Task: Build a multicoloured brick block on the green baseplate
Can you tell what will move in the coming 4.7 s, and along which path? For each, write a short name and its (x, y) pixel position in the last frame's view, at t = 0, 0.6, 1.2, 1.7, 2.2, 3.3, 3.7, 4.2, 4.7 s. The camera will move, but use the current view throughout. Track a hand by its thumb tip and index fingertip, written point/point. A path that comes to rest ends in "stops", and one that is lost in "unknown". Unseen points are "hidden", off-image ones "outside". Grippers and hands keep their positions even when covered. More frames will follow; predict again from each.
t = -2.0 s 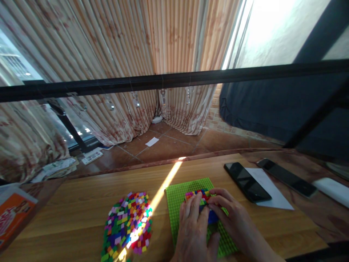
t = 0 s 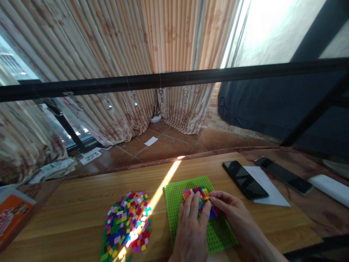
left hand: (202, 221)/(210, 202) (200, 218)/(209, 200) (197, 217)/(199, 190) (136, 184)/(132, 176) (104, 188)/(105, 183) (88, 194)/(92, 190) (92, 193)/(96, 188) (105, 191)/(110, 187) (156, 205)/(157, 218)
right hand: (210, 197)/(210, 197) (209, 197)/(208, 196) (213, 186)/(210, 189) (177, 217)/(172, 215) outside (146, 228)/(140, 223) (140, 227)/(137, 223) (141, 224)/(136, 225) (158, 210)/(155, 212)

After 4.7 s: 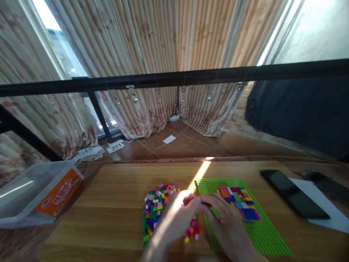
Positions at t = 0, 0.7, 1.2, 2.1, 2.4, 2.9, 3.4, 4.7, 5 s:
small red brick: (201, 199) (264, 198) (260, 203) (256, 206) (256, 205) (255, 203) (254, 203) hidden hidden
left hand: (200, 199)/(200, 211) (229, 205)/(231, 206) (228, 205)/(229, 204) (225, 206)/(229, 208) (225, 206)/(229, 208) (226, 206)/(230, 209) (226, 207)/(230, 209) (244, 213)/(240, 216) (241, 206)/(240, 215)
right hand: (202, 204)/(197, 206) (270, 199)/(263, 197) (263, 206)/(259, 206) (256, 205)/(255, 208) (256, 205)/(255, 209) (254, 199)/(252, 207) (253, 197)/(253, 206) (241, 217)/(233, 210) (243, 215)/(239, 215)

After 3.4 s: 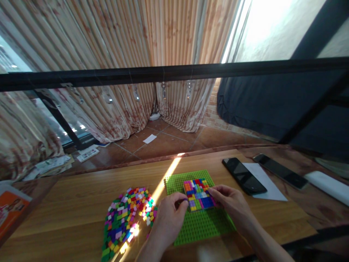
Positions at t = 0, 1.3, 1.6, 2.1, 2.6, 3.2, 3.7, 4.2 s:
small purple brick: hidden hidden (193, 204) (195, 205) (210, 193) stops
left hand: (187, 202)/(191, 203) (197, 205)/(196, 208) (194, 200)/(196, 207) (196, 201)/(197, 208) (187, 200)/(187, 202) (189, 204)/(190, 205) stops
right hand: (208, 188)/(210, 195) (194, 210)/(188, 204) (196, 207)/(192, 209) (199, 206)/(196, 207) (212, 196)/(210, 194) (208, 195)/(209, 193) (208, 194)/(209, 192) (215, 190)/(213, 187)

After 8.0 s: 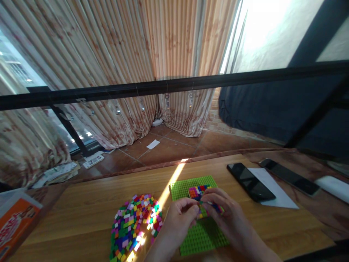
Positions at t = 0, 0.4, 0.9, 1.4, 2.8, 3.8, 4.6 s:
small dark brick: (200, 203) (211, 198) (213, 196) (211, 197) hidden hidden hidden
small green brick: hidden hidden hidden hidden hidden (166, 222) (202, 193)
left hand: (198, 207)/(201, 209) (212, 223)/(210, 203) (216, 225)/(209, 200) (216, 226)/(211, 199) (164, 187)/(163, 182) (154, 188)/(155, 184) (183, 201)/(186, 195)
right hand: (205, 202)/(202, 206) (214, 199)/(211, 200) (214, 196)/(211, 194) (211, 196)/(209, 191) (187, 212)/(182, 214) (170, 222)/(164, 227) (204, 197)/(201, 198)

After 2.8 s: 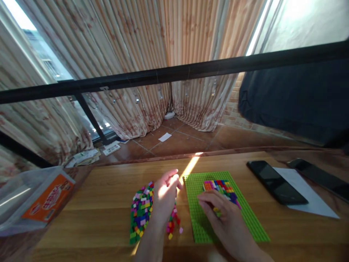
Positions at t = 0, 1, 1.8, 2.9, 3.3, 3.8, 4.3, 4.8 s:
small green brick: hidden (180, 209) (220, 186) (229, 189) (226, 191) (225, 192) (228, 192) hidden
left hand: (180, 176)/(178, 171) (170, 176)/(170, 172) (199, 191)/(201, 186) (229, 216)/(227, 196) (229, 217)/(228, 197) (230, 218)/(229, 198) (228, 215)/(227, 196) (169, 189)/(172, 189)
right hand: (203, 202)/(198, 204) (184, 210)/(178, 213) (222, 190)/(218, 191) (230, 188)/(227, 187) (227, 192)/(225, 187) (227, 192)/(225, 187) (232, 184)/(230, 183) (232, 184)/(230, 184)

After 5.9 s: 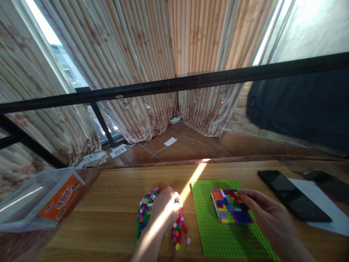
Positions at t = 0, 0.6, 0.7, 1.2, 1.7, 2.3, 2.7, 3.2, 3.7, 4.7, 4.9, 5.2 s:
small green brick: hidden (221, 208) (224, 208) (244, 203) (240, 207) (241, 206) (240, 206) (239, 206) (239, 207) hidden hidden hidden
left hand: (177, 204)/(179, 205) (219, 208)/(224, 212) (223, 208)/(229, 213) (231, 215)/(232, 207) (244, 228)/(242, 209) (246, 227)/(243, 211) (248, 229)/(243, 209) (248, 229)/(242, 209) (201, 193)/(204, 192) (168, 178)/(170, 178) stops
right hand: (240, 195)/(236, 194) (226, 211)/(216, 204) (228, 211)/(218, 206) (249, 203)/(243, 202) (244, 208)/(238, 207) (242, 206)/(238, 200) (242, 203)/(239, 199) (243, 203)/(238, 201) (253, 196)/(248, 193) (178, 206)/(171, 202) (178, 206)/(173, 202) (181, 206)/(174, 206)

